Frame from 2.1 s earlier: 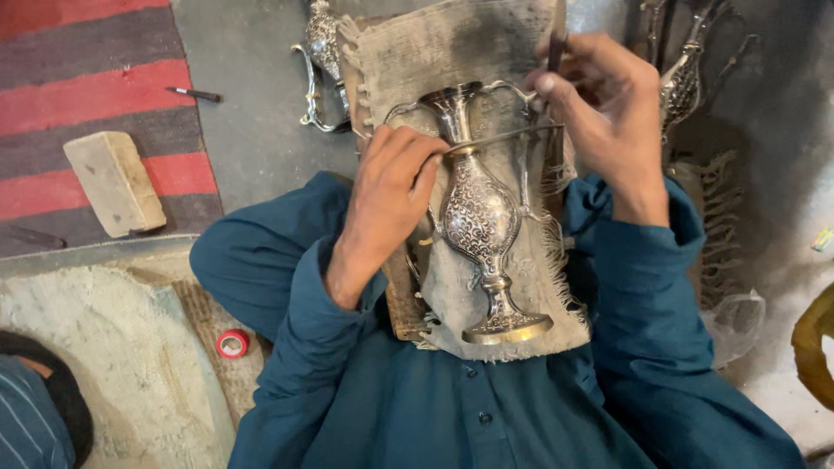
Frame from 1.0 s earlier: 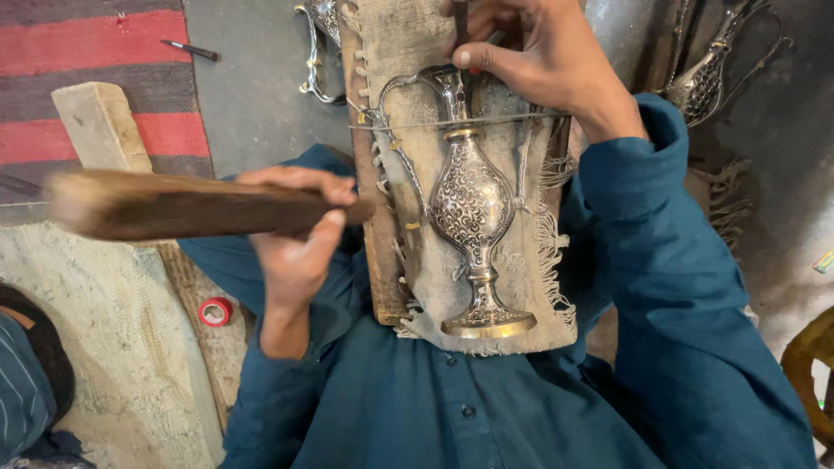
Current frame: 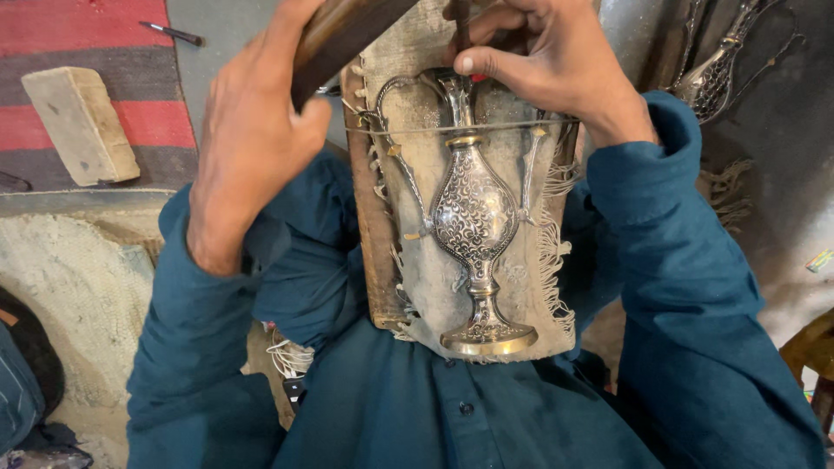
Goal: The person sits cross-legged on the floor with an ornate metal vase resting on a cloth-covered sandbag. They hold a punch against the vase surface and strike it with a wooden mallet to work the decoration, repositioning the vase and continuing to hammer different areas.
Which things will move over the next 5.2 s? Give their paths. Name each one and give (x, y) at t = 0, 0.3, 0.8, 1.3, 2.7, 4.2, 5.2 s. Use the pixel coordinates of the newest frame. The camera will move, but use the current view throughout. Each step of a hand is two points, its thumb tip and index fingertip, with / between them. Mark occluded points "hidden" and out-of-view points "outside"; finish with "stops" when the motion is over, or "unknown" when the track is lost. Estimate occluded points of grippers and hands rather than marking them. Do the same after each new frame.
wooden mallet stick: (341, 39) (332, 30) (338, 6) outside outside (179, 114) (354, 35)
dark metal punch: (463, 29) (463, 32) (463, 28) (461, 30) (455, 36) (467, 30) (528, 60)
left hand: (315, 91)/(307, 8) (337, 64)/(323, 2) (314, 45)/outside (309, 54)/outside (286, 67)/outside (330, 171)/(293, 127) (308, 115)/(296, 64)
right hand: (467, 65)/(471, 26) (473, 69)/(473, 21) (467, 66)/(472, 32) (464, 62)/(468, 9) (462, 61)/(454, 5) (466, 55)/(467, 9) (529, 63)/(552, 41)

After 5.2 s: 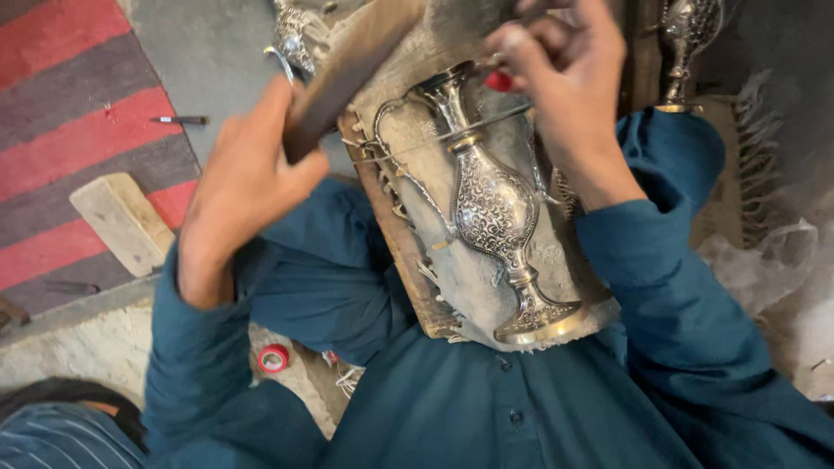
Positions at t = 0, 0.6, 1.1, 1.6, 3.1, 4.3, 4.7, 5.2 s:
ornate two-handled metal vase: (494, 205) (489, 209) (514, 218) (528, 278) (543, 293) (534, 297) stops
wooden mallet stick: (345, 76) (394, 350) (394, 350) (394, 350) (394, 350) hidden (326, 319) (374, 188)
dark metal punch: (511, 46) hidden hidden hidden hidden (509, 189) (504, 185) (501, 182)
thin holding cord: (459, 132) (459, 132) (459, 132) (459, 132) (458, 224) (437, 217) stops
left hand: (319, 157)/(298, 114) (349, 240)/(349, 221) (445, 109)/(447, 86) (425, 256)/(423, 226) (400, 247)/(403, 227) (424, 278)/(413, 264) (316, 358)/(301, 293) (319, 230)/(311, 180)
right hand: (512, 48)/(529, 20) (528, 312)/(553, 270) (595, 316)/(594, 293) (589, 361)/(589, 338) (553, 296)/(589, 227) (495, 205)/(513, 175) (491, 208)/(508, 176) (490, 206)/(515, 163)

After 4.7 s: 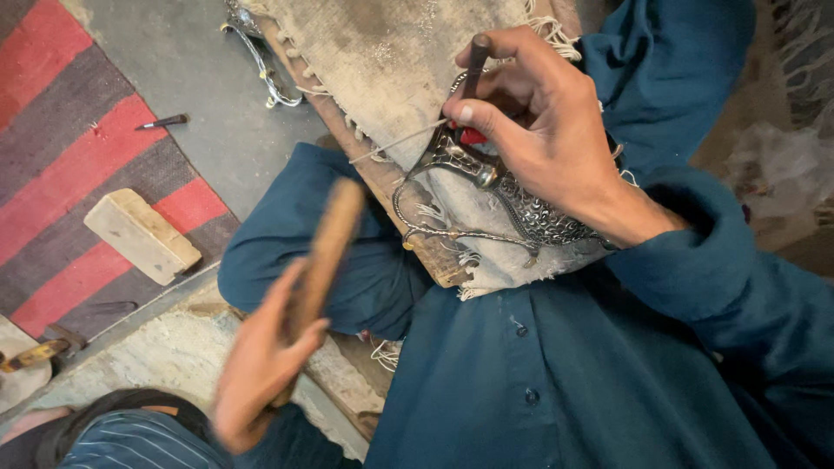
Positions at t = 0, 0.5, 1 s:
wooden mallet stick: (317, 274) (302, 87) (345, 49)
left hand: (325, 321)/(297, 258) (282, 174)/(257, 117) (269, 109)/(285, 6)
right hand: (463, 109)/(473, 62) (464, 109)/(481, 48) (464, 108)/(475, 43)

